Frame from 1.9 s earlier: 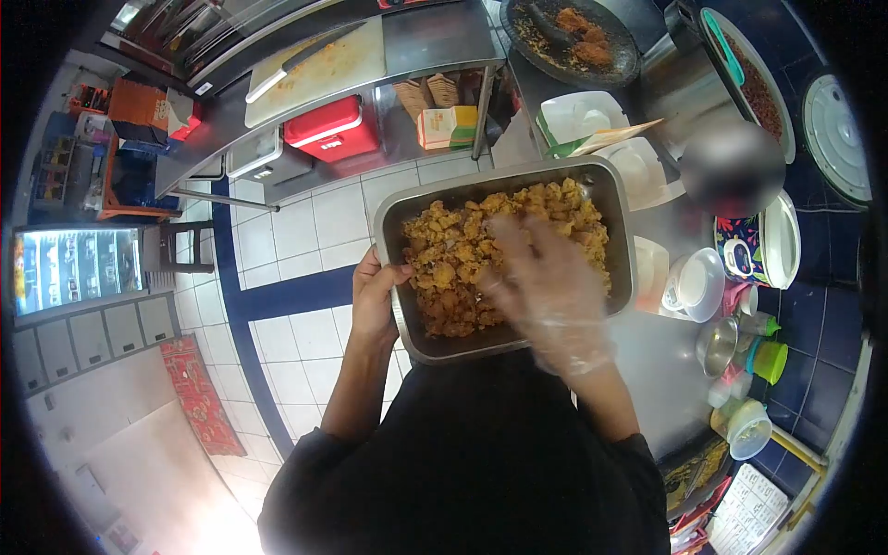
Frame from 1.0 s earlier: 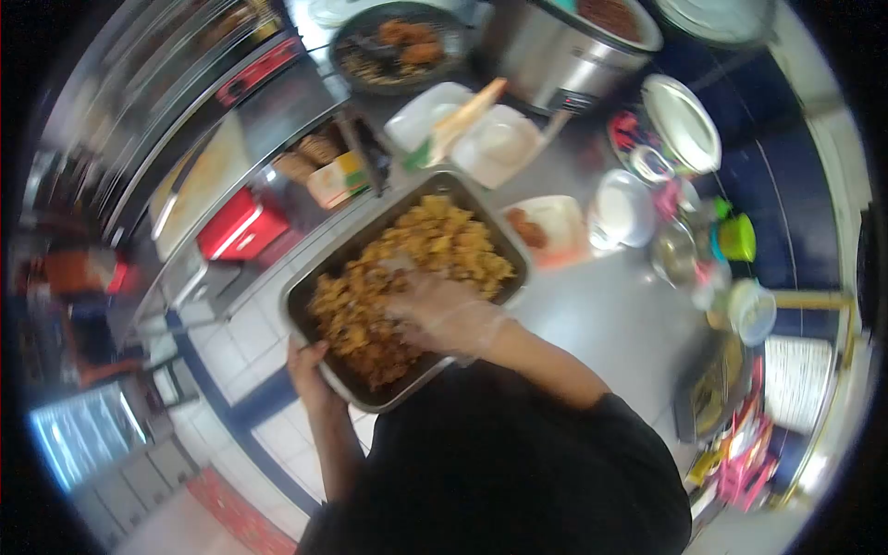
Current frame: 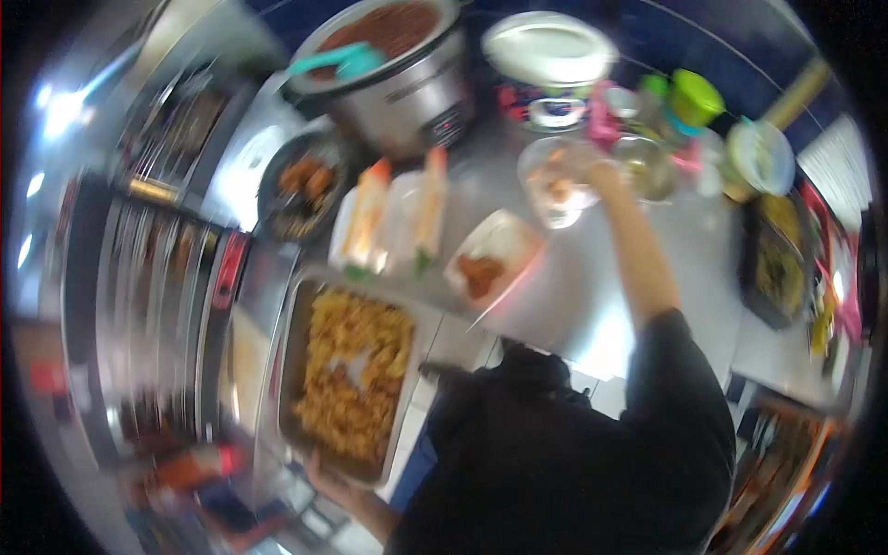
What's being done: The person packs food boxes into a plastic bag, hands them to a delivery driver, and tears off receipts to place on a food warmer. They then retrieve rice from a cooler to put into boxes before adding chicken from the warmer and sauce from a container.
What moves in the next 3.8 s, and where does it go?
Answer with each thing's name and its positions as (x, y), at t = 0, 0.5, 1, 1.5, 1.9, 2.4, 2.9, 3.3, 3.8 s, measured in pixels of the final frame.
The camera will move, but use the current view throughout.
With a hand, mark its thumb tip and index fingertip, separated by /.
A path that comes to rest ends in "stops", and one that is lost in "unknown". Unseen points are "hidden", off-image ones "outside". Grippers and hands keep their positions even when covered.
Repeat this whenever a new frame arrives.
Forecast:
steel tray of fried chicken bites: (348, 376) (359, 373) (371, 376) (357, 381) (374, 385) (360, 393) (318, 398) (332, 385) (382, 375)
left hand: (315, 450)/(313, 422) (326, 438)/(313, 416) (326, 439)/(321, 412) (335, 439)/(333, 416) (340, 448)/(341, 419) (337, 455)/(339, 429) (320, 455)/(321, 438) (326, 445)/(328, 425) (347, 438)/(351, 411)
right hand: (549, 175)/(554, 152) (363, 322)/(350, 302) (382, 351)/(377, 329) (369, 362)/(362, 345) (368, 281)/(369, 266) (543, 152)/(549, 152) (574, 119)/(576, 133) (579, 129)/(583, 140) (434, 267)/(425, 232)

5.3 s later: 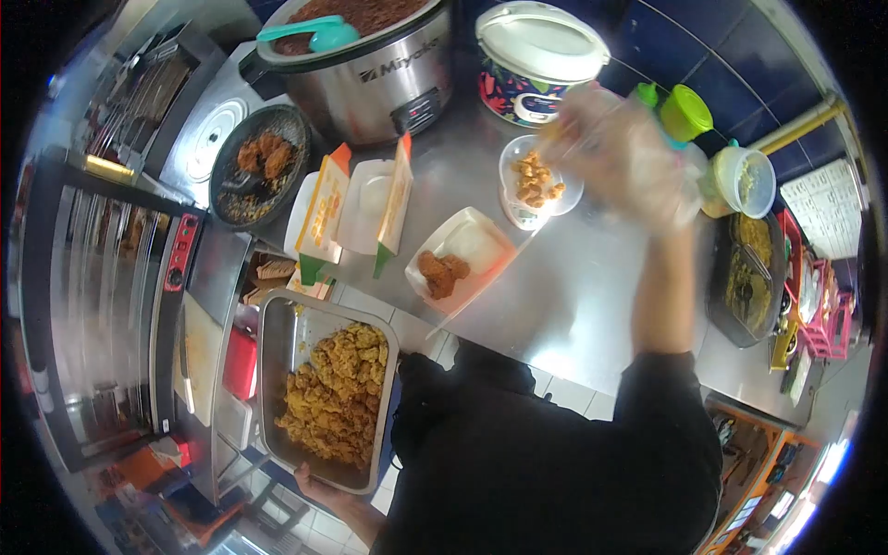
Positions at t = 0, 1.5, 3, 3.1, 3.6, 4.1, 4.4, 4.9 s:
steel tray of fried chicken bites: (327, 390) (295, 387) (244, 400) (240, 415) (213, 441) (159, 401) (141, 387) (140, 377)
clear plastic weighing bowl: (538, 176) (424, 99) (560, 173) (572, 176) stops
portion of fried chicken bites: (534, 180) (408, 118) (478, 203) stops
left hand: (301, 461)/(301, 431) (273, 456)/(268, 426) (255, 465)/(251, 443) (258, 478)/(253, 456) (249, 485)/(232, 477) (181, 434)/(177, 430) (144, 415)/(146, 412) (182, 375)/(190, 374)
right hand: (559, 143)/(566, 127) (422, 101)/(423, 106) (558, 194)/(553, 200) (556, 200)/(551, 206) (493, 232)/(502, 222) (417, 297)/(420, 297) (387, 313)/(390, 312) (195, 385)/(193, 378)

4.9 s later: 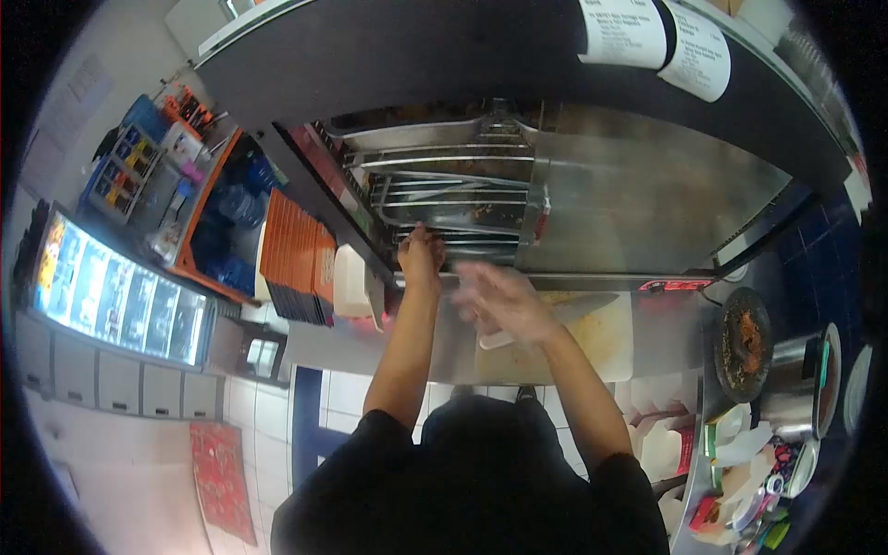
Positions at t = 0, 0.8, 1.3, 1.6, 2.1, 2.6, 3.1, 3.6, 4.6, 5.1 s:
square steel sauce container: hidden (448, 254) (451, 248) (431, 253) (549, 413) outside outside outside stops
square steel lid: hidden (438, 238) (449, 234) (429, 237) (565, 420) outside outside outside (705, 552) outside
left hand: (418, 218)/(423, 231) (457, 279)/(471, 283) (452, 275)/(469, 269) (459, 290)/(475, 287) (445, 234)/(453, 235) (636, 490)/(633, 489) outside outside (703, 540)/(702, 537) (701, 540)/(695, 543)
right hand: (472, 289)/(463, 267) (464, 227)/(467, 230) (438, 217)/(437, 228) (457, 264)/(454, 275) (574, 451)/(568, 454) outside outside unknown

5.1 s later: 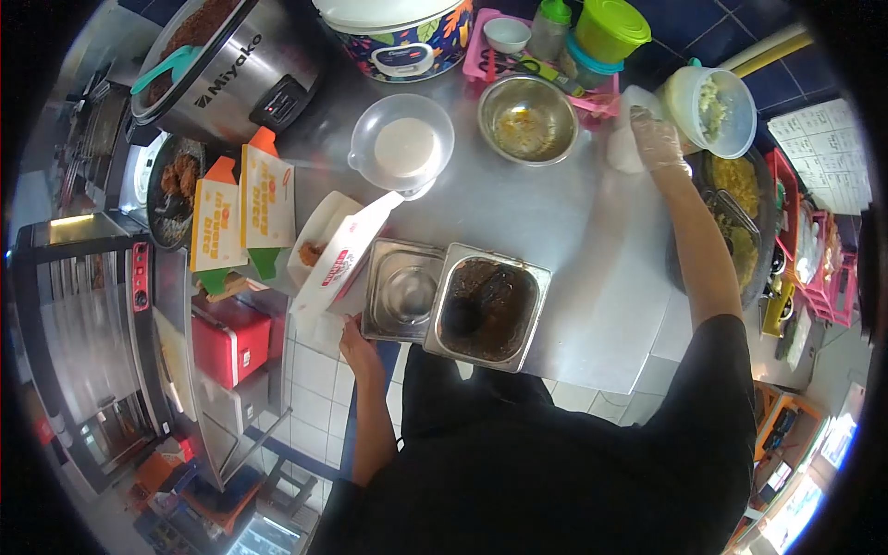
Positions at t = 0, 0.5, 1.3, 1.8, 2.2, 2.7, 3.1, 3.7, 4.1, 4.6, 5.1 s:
small black ladle: (469, 311) (469, 311) (469, 311) (479, 310) (488, 310) (500, 309) (512, 316) (498, 341) (503, 319) (492, 312) (489, 316)
small clear plastic sauce cup: hidden hidden hidden (657, 105) (675, 202) (590, 312) stops
left hand: (344, 312)/(370, 305) (344, 318)/(370, 303) (374, 329)/(365, 321) (500, 294)/(495, 294) (494, 290)/(490, 289) (495, 320)/(487, 313) (506, 331)/(497, 327) (486, 346)/(483, 339) (510, 330)/(496, 324) (487, 318)/(478, 311) (482, 326)/(474, 325)
right hand: (643, 124)/(639, 115) (640, 117)/(637, 108) (650, 117)/(648, 108) (656, 120)/(658, 114) (668, 233)/(674, 232) (582, 334)/(590, 320) (529, 362)/(522, 358) (526, 358)/(522, 358) (529, 352)/(524, 351) stops

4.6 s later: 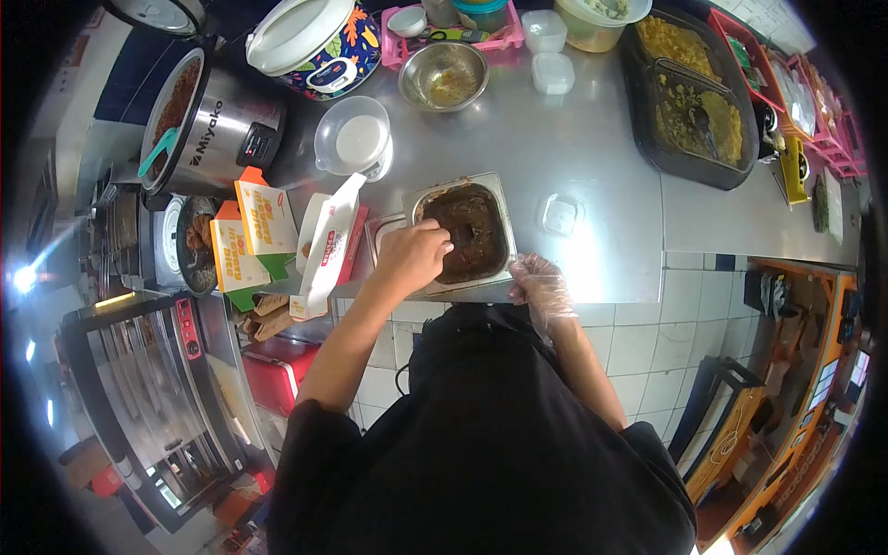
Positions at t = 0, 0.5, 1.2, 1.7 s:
small black ladle: (458, 239) (455, 242) (457, 241) (485, 246)
left hand: (450, 243)/(442, 241) (448, 251)/(441, 252) (459, 248)/(450, 244) (479, 256)/(472, 250)

